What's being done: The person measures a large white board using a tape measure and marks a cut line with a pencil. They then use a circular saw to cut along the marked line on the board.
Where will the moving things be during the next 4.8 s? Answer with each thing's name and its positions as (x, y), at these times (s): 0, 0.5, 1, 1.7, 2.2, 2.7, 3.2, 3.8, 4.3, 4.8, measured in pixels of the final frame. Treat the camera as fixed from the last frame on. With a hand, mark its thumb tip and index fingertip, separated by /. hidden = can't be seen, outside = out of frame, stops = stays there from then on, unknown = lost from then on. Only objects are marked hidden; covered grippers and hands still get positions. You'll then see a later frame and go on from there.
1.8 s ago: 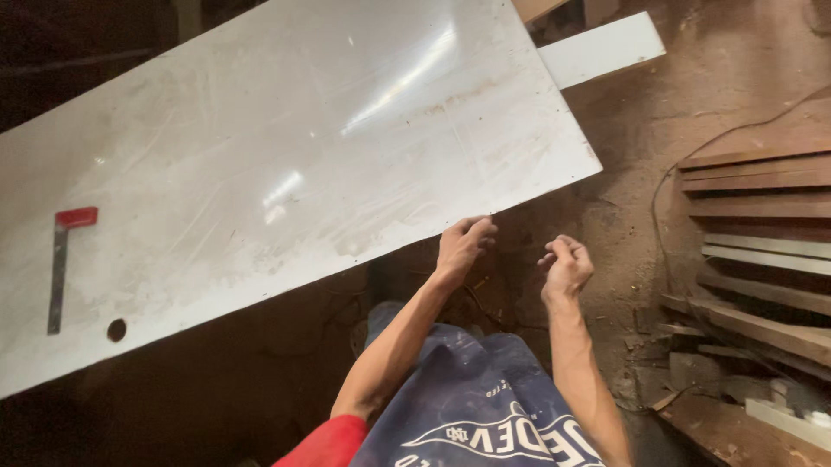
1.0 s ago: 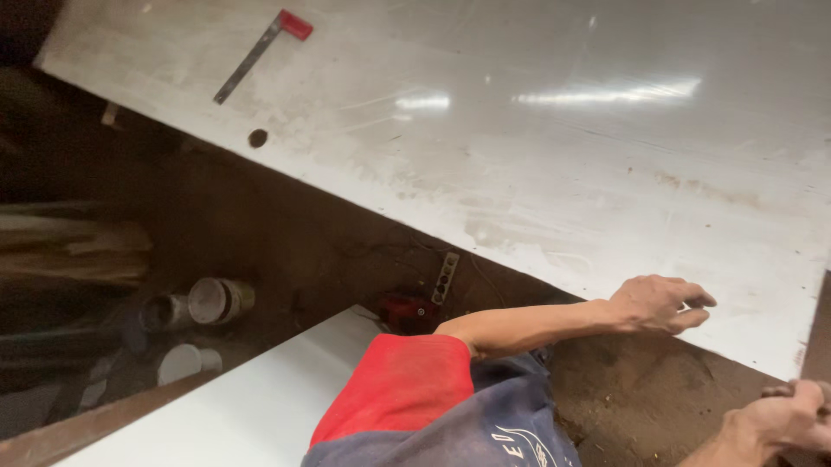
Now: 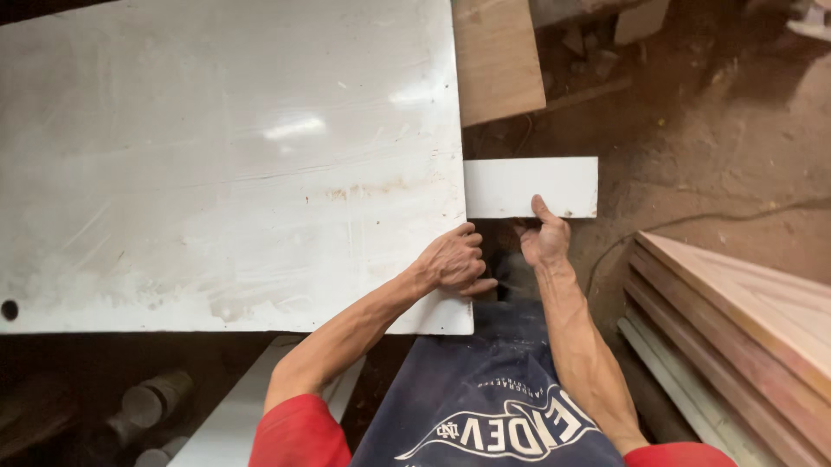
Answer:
large white board: (195, 169) (274, 146) (247, 127) (257, 131) (255, 142) (237, 166) stops
narrow white plank: (531, 187) (541, 90) stops
left hand: (495, 284)/(456, 275) (508, 238)/(475, 236) (498, 213)/(481, 204) (334, 277)/(342, 277) (357, 265)/(324, 281) (368, 192)/(332, 182) (351, 140)/(309, 124) (352, 139)/(309, 121) (352, 142)/(311, 125) (361, 156)/(326, 139)
right hand: (540, 198)/(536, 189) (553, 109)/(541, 131) (517, 171)/(506, 189) (478, 202)/(482, 204) (468, 202)/(471, 159) (325, 109)/(338, 58) outside (331, 50)/(340, 1) (381, 61)/(395, 14) (419, 61)/(435, 14)

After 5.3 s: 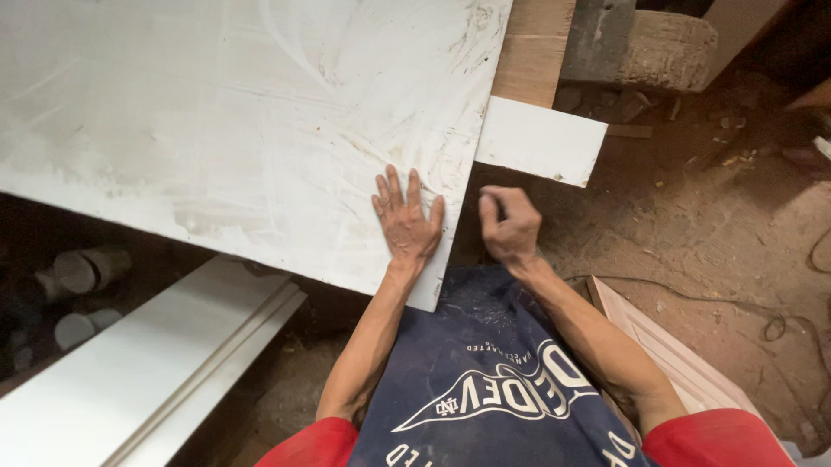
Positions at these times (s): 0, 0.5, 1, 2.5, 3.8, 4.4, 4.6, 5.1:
large white board: (234, 104) (245, 145) (259, 156) (231, 96) outside stops
narrow white plank: (541, 140) (545, 133) (561, 83) (574, 92) (574, 92) hidden hidden hidden
left hand: (443, 200)/(414, 169) (458, 228)/(470, 213) (458, 229)/(466, 211) (359, 241)/(367, 241) (336, 342)/(346, 337) (266, 369)/(291, 353) (220, 359)/(238, 342) (21, 284)/(42, 275)
right hand: (485, 198)/(486, 194) (550, 161)/(546, 166) (569, 113)/(566, 130) (485, 190)/(493, 184) (361, 263)/(367, 260) (169, 274)/(180, 271) (81, 228)/(92, 227) outside

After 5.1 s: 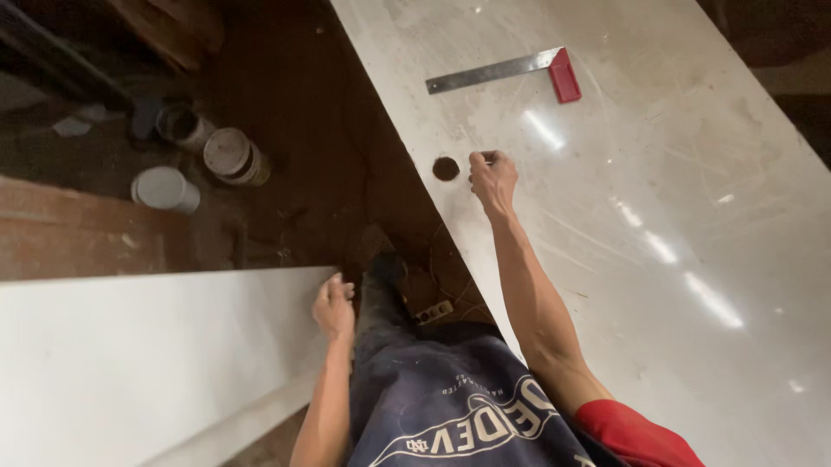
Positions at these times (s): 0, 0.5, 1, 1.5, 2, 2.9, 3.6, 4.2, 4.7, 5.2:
try square with red handle: (513, 67) (517, 66) outside outside outside outside outside outside stops
left hand: (334, 280)/(341, 277) (338, 125)/(341, 126) (300, 33)/(305, 40) outside outside outside outside outside outside outside
right hand: (475, 157)/(478, 159) (462, 73)/(498, 67) (381, 2)/outside outside outside outside outside outside outside outside

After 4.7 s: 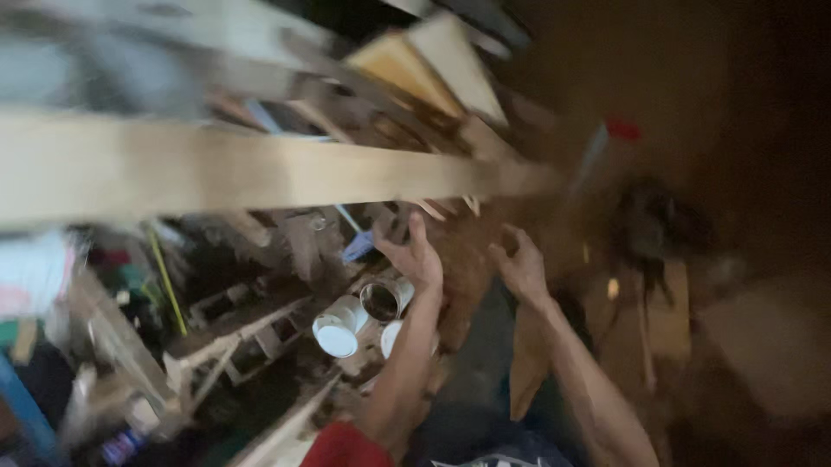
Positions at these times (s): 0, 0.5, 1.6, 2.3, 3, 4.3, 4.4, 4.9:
circular saw: (656, 227) (656, 227) (656, 227) (633, 256) outside outside outside outside
long pale wooden plank: (247, 171) (158, 114) (407, 137) (407, 137) hidden hidden hidden hidden
left hand: (421, 217)/(387, 216) (329, 167)/(311, 161) (463, 245)/(464, 244) (504, 262)/(496, 264) outside outside outside outside
right hand: (496, 244)/(507, 225) (457, 237)/(468, 219) (615, 263)/(620, 266) (625, 239)/(637, 237) outside outside outside outside

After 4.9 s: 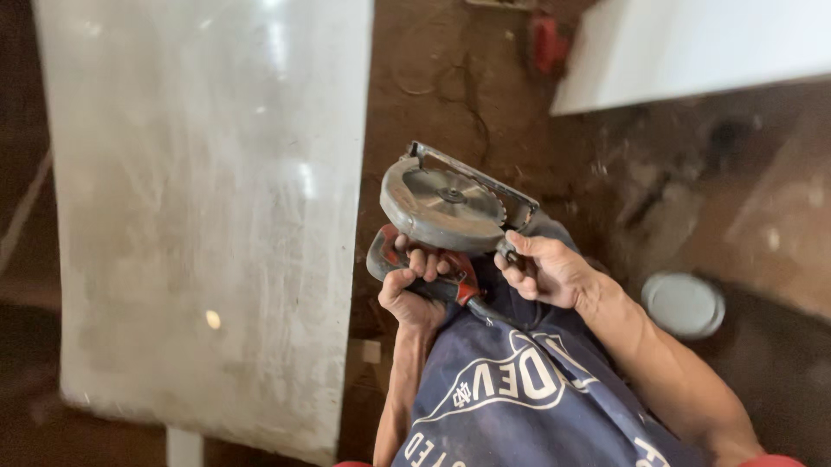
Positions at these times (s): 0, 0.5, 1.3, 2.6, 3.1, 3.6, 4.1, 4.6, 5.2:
circular saw: (444, 218) (463, 224) (425, 203) (412, 180) (363, 186) (347, 177) (343, 161) stops
left hand: (408, 274)/(404, 242) (456, 281)/(434, 254) (437, 260)/(411, 238) (422, 216)/(401, 223) (375, 216)/(365, 223) (371, 201)/(360, 213) (362, 174)/(356, 193) (355, 168)/(349, 187) (350, 174)/(348, 188)
right hand: (514, 233)/(504, 264) (537, 218)/(542, 193) (499, 177)/(479, 121) (442, 105)/(414, 80) (400, 115)/(371, 96) (397, 107)/(346, 94) (398, 95)/(342, 93) (401, 85)/(342, 93) (390, 91)/(340, 89)

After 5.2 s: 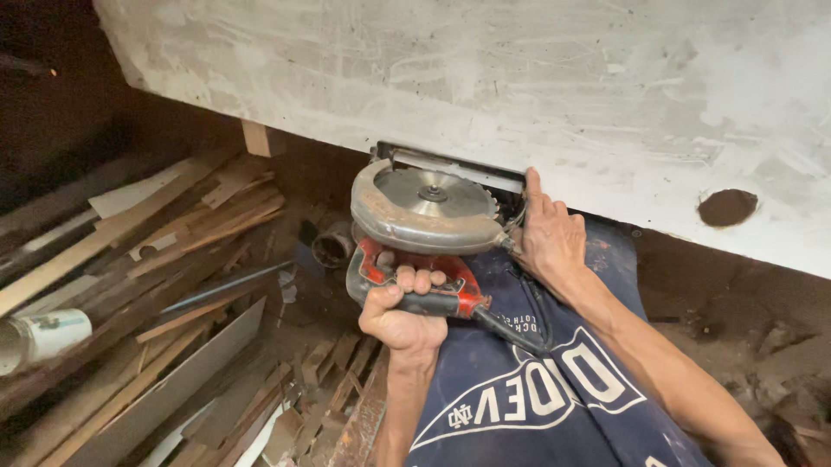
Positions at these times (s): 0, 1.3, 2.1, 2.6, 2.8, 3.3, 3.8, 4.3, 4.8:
circular saw: (426, 223) (417, 224) (419, 229) (421, 231) (423, 231) (425, 230) (425, 228) (424, 229) (411, 244)
right hand: (516, 234)/(539, 168) (510, 235)/(523, 178) (488, 268)/(514, 264) (507, 213)/(534, 198) (497, 211)/(506, 216) (494, 215)/(500, 220) (495, 207)/(509, 212) (505, 200)/(510, 209) (494, 280)/(496, 248)

